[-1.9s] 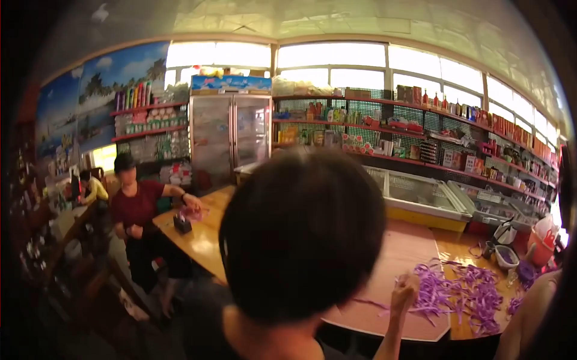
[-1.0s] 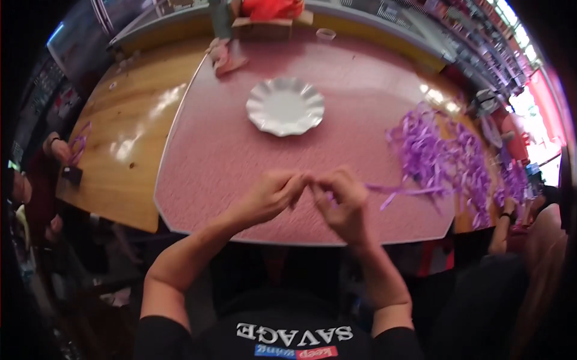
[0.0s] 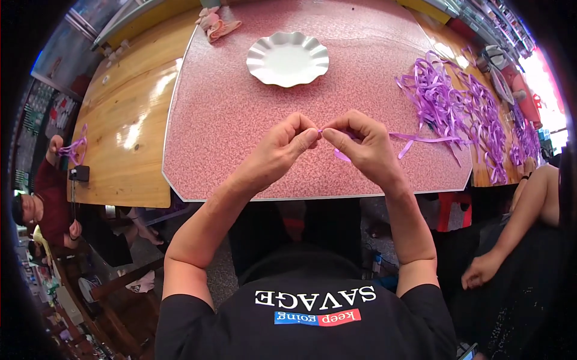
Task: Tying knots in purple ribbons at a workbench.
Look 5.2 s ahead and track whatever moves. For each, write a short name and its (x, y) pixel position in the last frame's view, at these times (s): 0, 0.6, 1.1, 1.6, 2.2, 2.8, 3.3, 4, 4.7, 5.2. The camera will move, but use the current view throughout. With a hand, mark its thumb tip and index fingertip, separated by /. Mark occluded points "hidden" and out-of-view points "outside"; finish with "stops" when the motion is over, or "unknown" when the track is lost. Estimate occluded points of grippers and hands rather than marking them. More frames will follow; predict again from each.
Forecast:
purple satin ribbon: (393, 136) (389, 134) (392, 133) (398, 134) (388, 141) (384, 149) (389, 147) (386, 147) (383, 149) (388, 146)
left hand: (316, 131)/(318, 138) (314, 132)/(316, 146) (321, 129)/(323, 146) (315, 145)/(314, 143) (313, 139)/(314, 136) (312, 126)/(319, 127) (316, 132)/(315, 126) (304, 132)/(304, 125) (307, 137)/(302, 134) (311, 129)/(316, 127)
right hand: (327, 135)/(327, 130) (322, 132)/(327, 132) (328, 137)/(331, 132) (334, 131)/(330, 130) (324, 129)/(320, 137) (328, 131)/(329, 126) (331, 127)/(326, 126) (319, 131)/(314, 134) (316, 136)/(317, 131) (324, 139)/(323, 132)

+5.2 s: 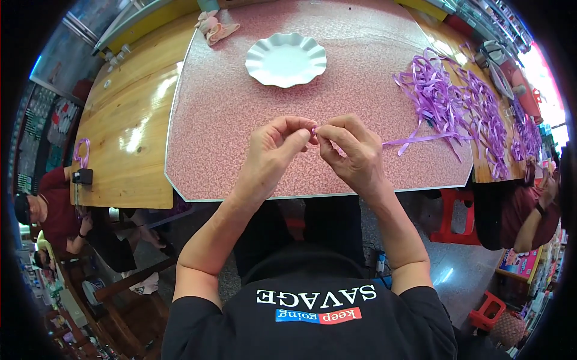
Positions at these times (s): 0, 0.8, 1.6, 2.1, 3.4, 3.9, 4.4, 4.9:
purple satin ribbon: (386, 144) (385, 145) (384, 144) (384, 145) (392, 142) (396, 142) (382, 152) (344, 149)
left hand: (310, 128)/(315, 127) (313, 133)/(310, 131) (318, 131)/(315, 132) (315, 127)/(314, 118) (320, 136)/(318, 133) (328, 138)/(324, 125) (288, 168)/(287, 167) (233, 153)/(228, 147)
right hand: (323, 138)/(322, 131) (324, 134)/(327, 130) (330, 122)/(327, 131) (330, 121)/(326, 128) (330, 138)/(326, 135) (337, 141)/(333, 141) (313, 165)/(316, 164) (376, 157)/(374, 144)

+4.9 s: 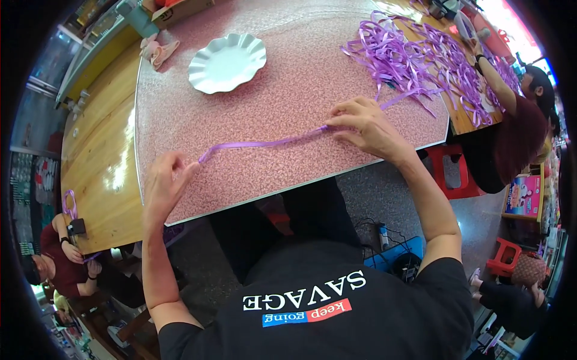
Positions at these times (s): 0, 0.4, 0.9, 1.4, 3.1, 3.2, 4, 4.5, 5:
purple satin ribbon: (302, 136) (311, 129) (255, 148) (247, 141) (278, 121) (283, 130) (286, 156) (276, 157) (280, 156)
left hand: (196, 170)/(191, 165) (300, 154)/(300, 125) (311, 145)/(310, 136) (301, 151)/(302, 143) (156, 123)/(157, 119) (161, 124)/(161, 117) (250, 136)/(258, 125) (259, 135)/(266, 125) (265, 137)/(269, 127)
right hand: (338, 135)/(332, 122) (335, 131)/(332, 122) (323, 134)/(322, 136) (318, 141)/(316, 140) (442, 94)/(436, 90) (439, 92)/(434, 88) (281, 125)/(272, 115) (278, 131)/(272, 122) (283, 129)/(278, 121)

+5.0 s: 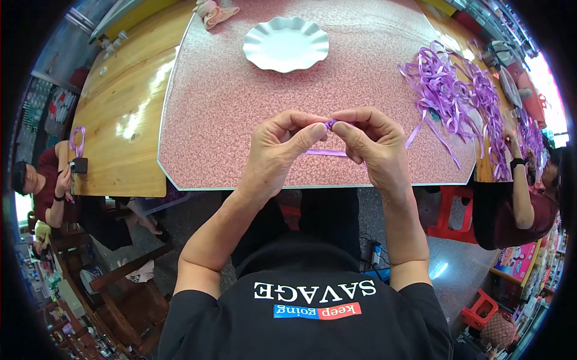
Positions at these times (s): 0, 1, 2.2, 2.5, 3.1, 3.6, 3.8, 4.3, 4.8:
purple satin ribbon: (326, 153) (324, 151) (334, 152) (338, 152) (337, 152) (334, 151) (334, 151) (343, 145) (336, 144)
left hand: (319, 130)/(324, 121) (317, 128)/(322, 122) (331, 132)/(334, 129) (332, 141)/(334, 138) (334, 138)/(334, 133) (334, 139)/(334, 125) (332, 140)/(333, 125) (331, 140)/(336, 141) (329, 147)/(331, 132)
right hand: (338, 127)/(334, 118) (335, 131)/(333, 120) (346, 134)/(342, 123) (346, 141)/(341, 132) (339, 140)/(335, 131) (344, 138)/(340, 126) (344, 141)/(342, 128) (343, 146)/(342, 136) (342, 143)/(338, 132)

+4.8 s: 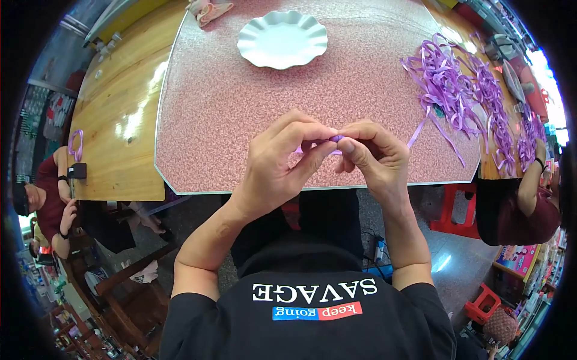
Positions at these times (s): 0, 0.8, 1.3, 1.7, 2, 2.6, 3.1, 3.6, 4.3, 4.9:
left hand: (329, 149)/(331, 134) (324, 156)/(321, 148) (330, 143)/(332, 132) (332, 144)/(329, 141) (337, 150)/(336, 158) (339, 132)/(336, 146) (330, 120)/(326, 146) (333, 126)/(330, 155) (330, 136)/(337, 143) (334, 154)/(331, 144)
right hand: (343, 145)/(338, 132) (332, 158)/(334, 148) (335, 148)/(344, 133) (343, 154)/(345, 139) (348, 156)/(348, 143) (341, 143)/(348, 133) (336, 137)/(340, 127) (341, 147)/(346, 134) (343, 150)/(348, 136) (346, 158)/(349, 143)

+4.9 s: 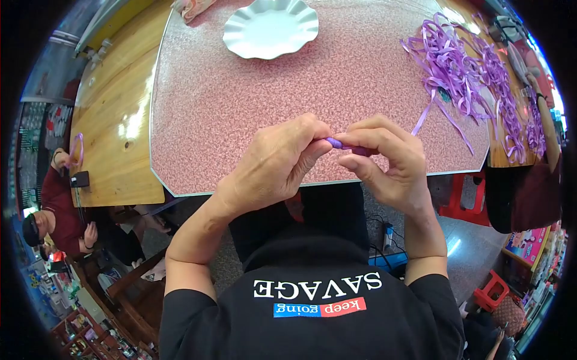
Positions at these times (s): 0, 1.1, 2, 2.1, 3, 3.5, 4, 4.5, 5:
purple satin ribbon: (335, 143) (337, 146) (143, 112) (148, 104) (124, 113) stops
purple satin ribbon: hidden hidden (443, 109) (439, 112) (387, 105) (391, 100) (392, 101) (390, 110) (389, 112)
left hand: (330, 150)/(326, 139) (338, 171)/(325, 157) (99, 102)/(87, 91) (121, 95)/(109, 81) (307, 144)/(304, 153) (271, 47)/(255, 35) (308, 74)/(317, 90) (315, 117)/(302, 120) (274, 91)/(290, 105)
right hand: (343, 155)/(346, 138) (341, 159)/(340, 165) (445, 112)/(450, 110) (440, 114)/(444, 113) (310, 147)/(304, 113) (336, 98)/(337, 99) (337, 105)/(337, 99) (321, 121)/(311, 111) (323, 131)/(321, 120)

